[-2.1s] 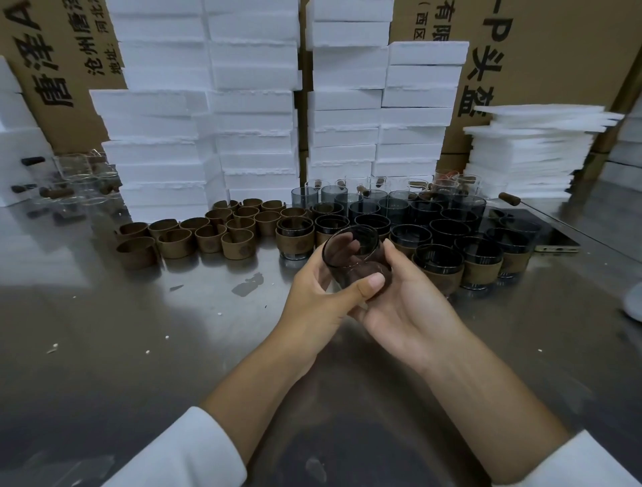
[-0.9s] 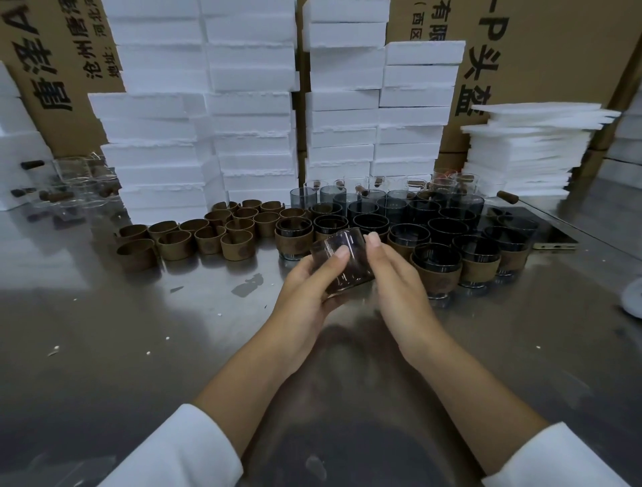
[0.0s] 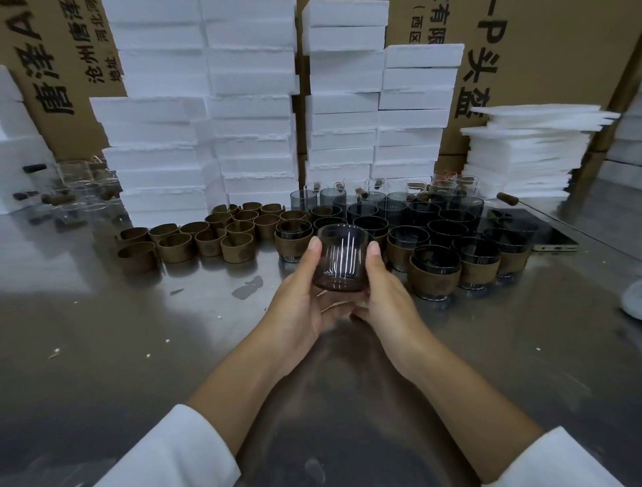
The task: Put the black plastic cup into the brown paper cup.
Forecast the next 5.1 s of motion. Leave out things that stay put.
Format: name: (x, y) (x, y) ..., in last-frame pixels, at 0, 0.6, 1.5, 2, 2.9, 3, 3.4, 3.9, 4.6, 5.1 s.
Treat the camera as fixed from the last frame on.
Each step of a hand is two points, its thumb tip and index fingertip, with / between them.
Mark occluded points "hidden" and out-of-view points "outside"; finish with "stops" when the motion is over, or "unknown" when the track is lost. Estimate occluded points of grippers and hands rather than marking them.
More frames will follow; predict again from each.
smoky black cup: (342, 257) (346, 265) (346, 263) (346, 254) (352, 254) (353, 253) (362, 264) (348, 252) (355, 252) (354, 258)
brown paper cup sleeve: (238, 248) (238, 248) (238, 248) (238, 248) (238, 248) (238, 248) (238, 248) (238, 248) (238, 248) (255, 240)
left hand: (323, 242)/(353, 248) (339, 250)/(353, 254) (349, 257)/(353, 254) (339, 251)/(358, 245) (335, 256)/(362, 259) (333, 254)/(362, 258) (362, 260)/(360, 248) (348, 261)/(347, 256) (243, 259)/(238, 238) (274, 236)/(267, 250)
right hand: (363, 241)/(326, 257) (347, 253)/(353, 242) (347, 250)/(340, 246) (372, 244)/(355, 226) (375, 244)/(354, 238) (380, 241)/(358, 234) (379, 236)/(354, 244) (356, 251)/(336, 251) (360, 246)/(342, 255) (360, 250)/(349, 254)

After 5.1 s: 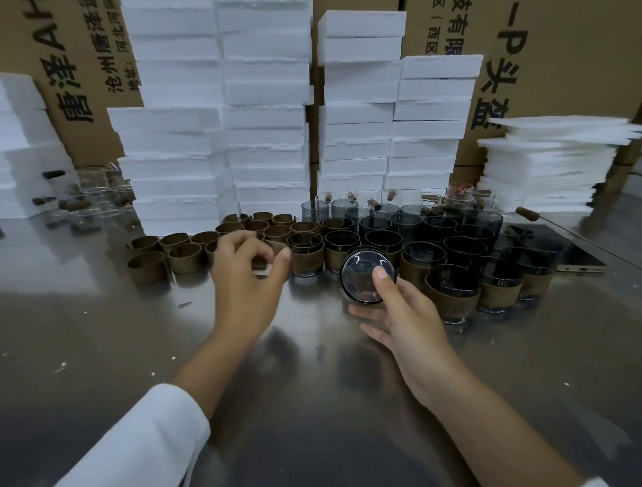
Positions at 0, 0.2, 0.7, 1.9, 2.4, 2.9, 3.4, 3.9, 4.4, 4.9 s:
brown paper cup sleeve: (265, 257) (319, 263) (366, 262) (364, 284) (382, 276) (379, 276) (373, 269) (374, 276) (375, 281) (362, 278)
left hand: (284, 251)/(277, 266) (330, 249)/(324, 268) (382, 287)/(360, 232) (393, 265)/(360, 248) (388, 279)/(374, 247) (364, 269)/(375, 251) (370, 264)/(354, 249) (348, 259)/(378, 269) (352, 264)/(376, 260) (350, 282)/(350, 245)
right hand: (373, 270)/(361, 273) (369, 269)/(359, 268) (384, 263)/(364, 277) (370, 267)/(354, 253) (396, 255)/(360, 251) (392, 260)/(364, 259) (401, 254)/(364, 265) (406, 252)/(359, 258) (396, 258)/(366, 260) (382, 261)/(365, 251)

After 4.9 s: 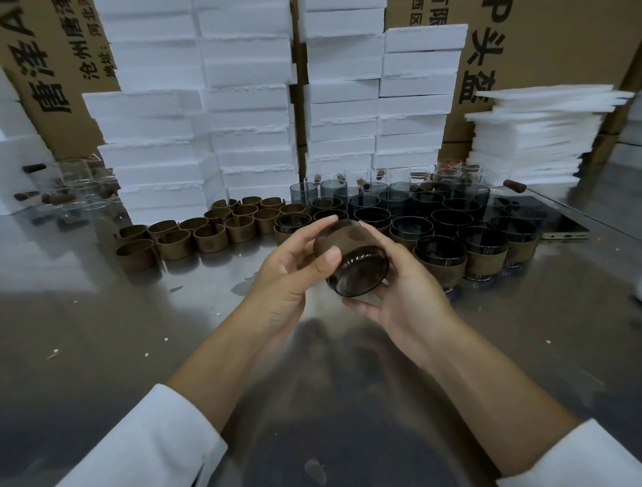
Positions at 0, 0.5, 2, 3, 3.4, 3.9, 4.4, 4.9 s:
smoky black cup: (352, 259) (350, 250) (361, 233) stops
brown paper cup sleeve: (349, 251) (349, 255) (364, 252) stops
smoky black cup: (451, 223) (451, 223) (451, 223) (451, 223) (449, 220) (423, 186) (326, 257) (335, 256)
left hand: (337, 253)/(336, 219) (330, 259)/(328, 238) (278, 250)/(286, 245) (272, 254)/(283, 249) (276, 252)/(288, 247) (288, 253)/(297, 245) (312, 245)/(328, 233) (310, 236)/(333, 237)
right hand: (368, 232)/(351, 224) (353, 241)/(362, 217) (369, 258)/(383, 216) (463, 212)/(463, 197) (437, 223)/(434, 228) (418, 192)/(415, 190) (316, 250)/(314, 228) (317, 260)/(324, 241)

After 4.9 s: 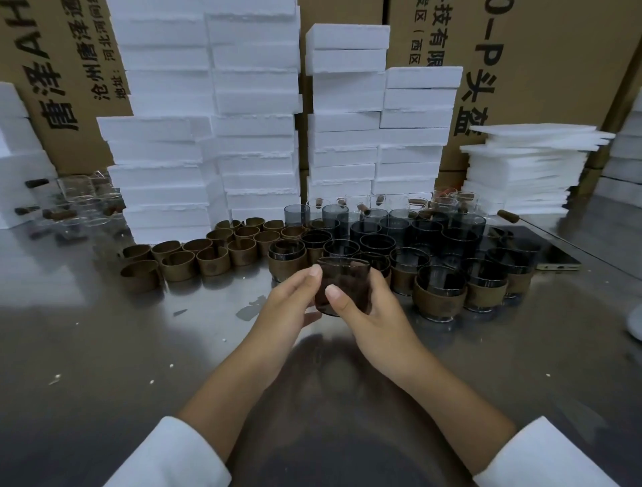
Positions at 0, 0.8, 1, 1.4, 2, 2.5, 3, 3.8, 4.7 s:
smoky black cup: (343, 286) (354, 285) (351, 290) (343, 294) (356, 290) (352, 290) (353, 287) (346, 284) (345, 285)
left hand: (319, 266)/(340, 267) (333, 281)/(346, 253) (325, 270)/(344, 252) (328, 259)/(351, 246) (334, 268)/(358, 265) (318, 263)/(338, 259) (344, 256)/(368, 251) (353, 290)/(346, 258) (359, 299)/(350, 260)
right hand: (326, 290)/(332, 270) (335, 288)/(346, 263) (331, 294)/(342, 264) (318, 303)/(331, 265) (329, 291)/(346, 268) (329, 295)/(348, 259) (324, 297)/(338, 265) (327, 296)/(347, 254) (364, 278)/(353, 283)

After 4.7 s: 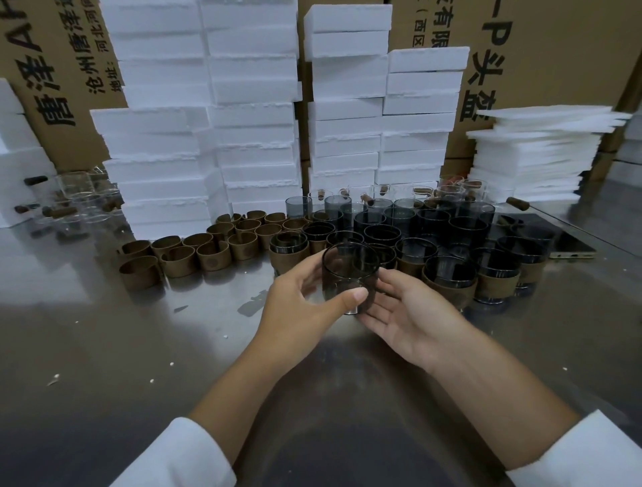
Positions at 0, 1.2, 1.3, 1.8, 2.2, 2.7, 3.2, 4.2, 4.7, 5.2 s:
smoky black cup: (349, 278) (348, 273) (348, 274) (352, 276) (357, 270) (355, 273) (354, 268) (349, 267) (345, 261) (354, 268)
left hand: (364, 292)/(354, 252) (362, 284)/(353, 253) (363, 286)/(354, 253) (366, 286)/(356, 256) (369, 277)/(361, 253) (370, 289)/(358, 251) (367, 283)/(357, 250) (350, 259)/(349, 255) (328, 249)/(357, 245) (347, 263)/(338, 254)
right hand: (369, 270)/(357, 276) (371, 259)/(332, 284) (372, 260)/(340, 285) (376, 264)/(355, 263) (383, 254)/(337, 258) (380, 258)/(365, 272) (380, 256)/(347, 259) (358, 251)/(332, 256) (362, 248)/(345, 244) (355, 258)/(340, 251)

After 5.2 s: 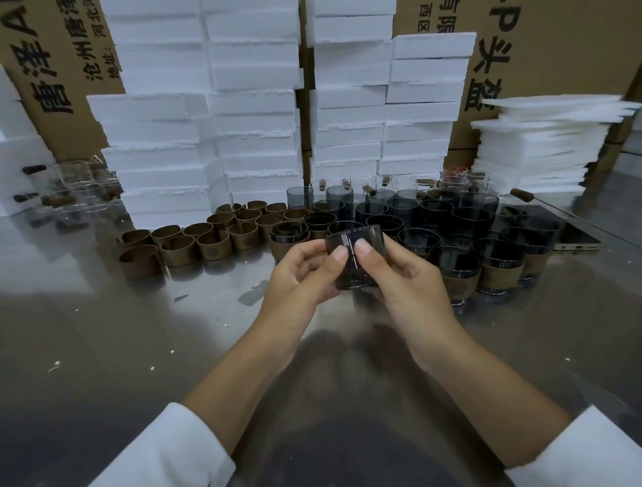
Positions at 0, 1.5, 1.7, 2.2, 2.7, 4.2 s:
smoky black cup: (356, 257) (354, 249) (354, 246) (359, 241) (348, 250) (366, 242)
left hand: (349, 252)/(340, 243) (339, 250)/(345, 236) (336, 247)/(354, 238) (332, 241)/(353, 240) (336, 254)/(349, 243) (281, 252)/(276, 239)
right hand: (357, 246)/(342, 240) (366, 246)/(356, 235) (372, 245)/(363, 238) (381, 229)/(337, 242) (372, 240)/(347, 232) (365, 242)/(349, 256)

